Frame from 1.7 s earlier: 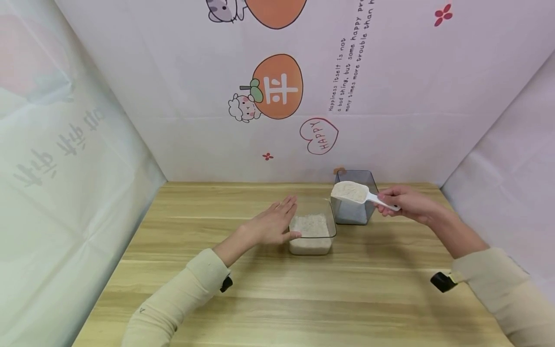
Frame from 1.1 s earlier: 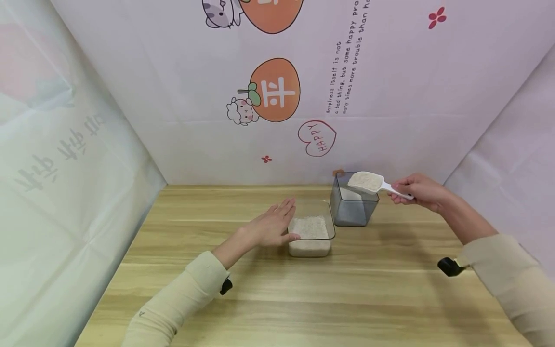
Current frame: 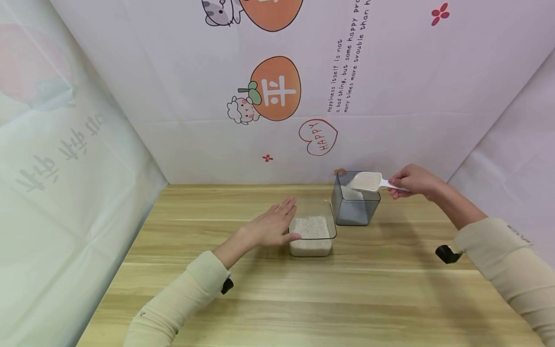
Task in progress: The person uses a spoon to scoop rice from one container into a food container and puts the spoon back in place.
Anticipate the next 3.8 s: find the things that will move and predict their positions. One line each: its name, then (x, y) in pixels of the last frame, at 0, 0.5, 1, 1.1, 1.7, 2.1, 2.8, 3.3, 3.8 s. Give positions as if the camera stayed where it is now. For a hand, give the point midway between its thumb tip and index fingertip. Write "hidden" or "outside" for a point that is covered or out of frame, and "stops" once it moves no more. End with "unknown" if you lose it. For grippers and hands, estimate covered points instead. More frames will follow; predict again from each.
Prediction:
white plastic scoop: (373, 182) (372, 184) (370, 182) (370, 183) (368, 179) (357, 191) (321, 211) (311, 215) (313, 220)
right hand: (395, 184) (393, 186) (389, 186) (389, 186) (389, 188) (380, 199) (344, 217) (330, 217) (328, 224)

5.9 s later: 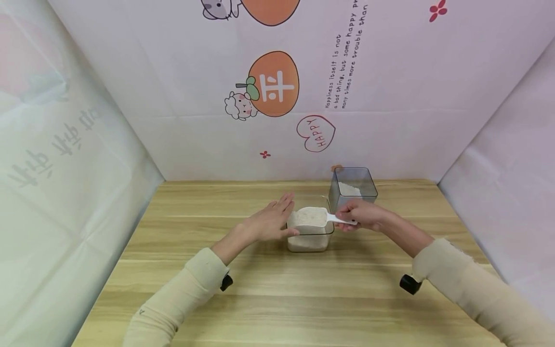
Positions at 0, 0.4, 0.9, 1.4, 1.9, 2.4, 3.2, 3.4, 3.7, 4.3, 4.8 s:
white plastic scoop: (319, 217) (324, 213) (327, 212) (340, 203) (361, 188) (378, 177) stops
right hand: (342, 222) (344, 222) (348, 223) (360, 214) (381, 199) (396, 186) (395, 183) (395, 183) (396, 183) (396, 184) (394, 189)

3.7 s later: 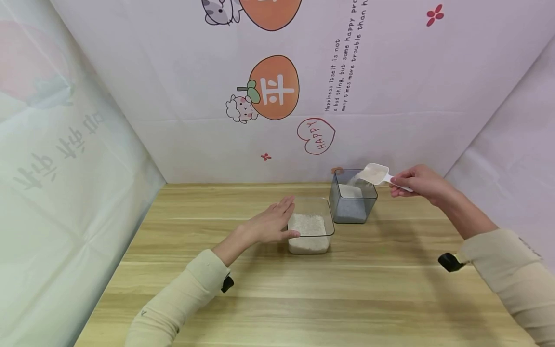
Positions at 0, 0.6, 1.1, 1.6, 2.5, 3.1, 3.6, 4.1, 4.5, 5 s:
white plastic scoop: (382, 175) (381, 176) (380, 179) (373, 181) (367, 178) (339, 190) (317, 204) (305, 206) (298, 214) (303, 225)
right hand: (395, 184) (395, 185) (394, 190) (390, 191) (391, 187) (363, 197) (339, 205) (328, 207) (316, 213) (318, 225)

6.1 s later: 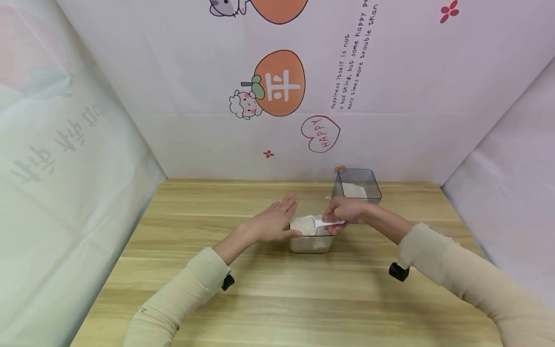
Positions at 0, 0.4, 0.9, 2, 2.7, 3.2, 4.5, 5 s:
white plastic scoop: (312, 225) (314, 222) (319, 219) (334, 208) (363, 191) (381, 179) (375, 182) (375, 182)
right hand: (330, 226) (334, 225) (340, 224) (356, 215) (385, 199) (401, 186) stops

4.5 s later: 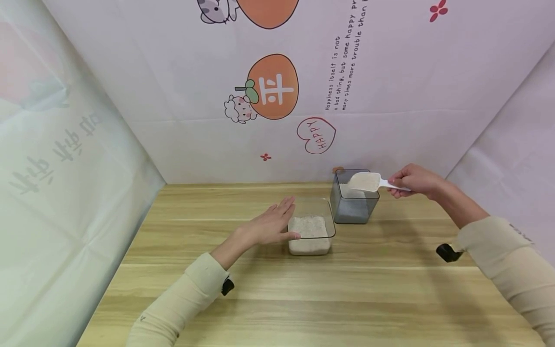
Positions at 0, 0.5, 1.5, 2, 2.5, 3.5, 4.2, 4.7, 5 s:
white plastic scoop: (372, 182) (372, 182) (377, 179) (371, 179) (346, 194) (304, 220) (308, 228) stops
right hand: (395, 185) (395, 185) (398, 184) (394, 187) (368, 199) (319, 215) (319, 228) stops

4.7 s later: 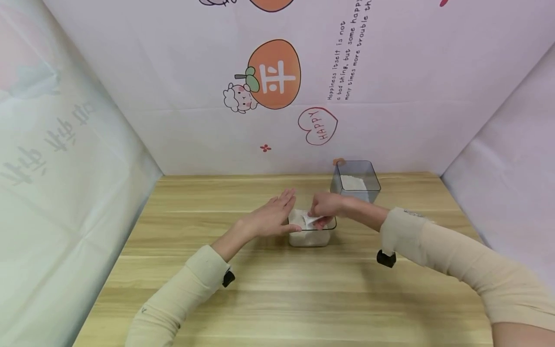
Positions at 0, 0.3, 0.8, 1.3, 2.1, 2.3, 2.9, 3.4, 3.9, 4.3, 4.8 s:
white plastic scoop: (308, 220) (308, 219) (313, 216) (318, 214) (328, 209) (333, 206) (359, 193) (381, 177) (391, 170) stops
right hand: (317, 221) (320, 219) (331, 218) (339, 219) (350, 217) (354, 214) (381, 203) (404, 187) (413, 177) (409, 174) (405, 173)

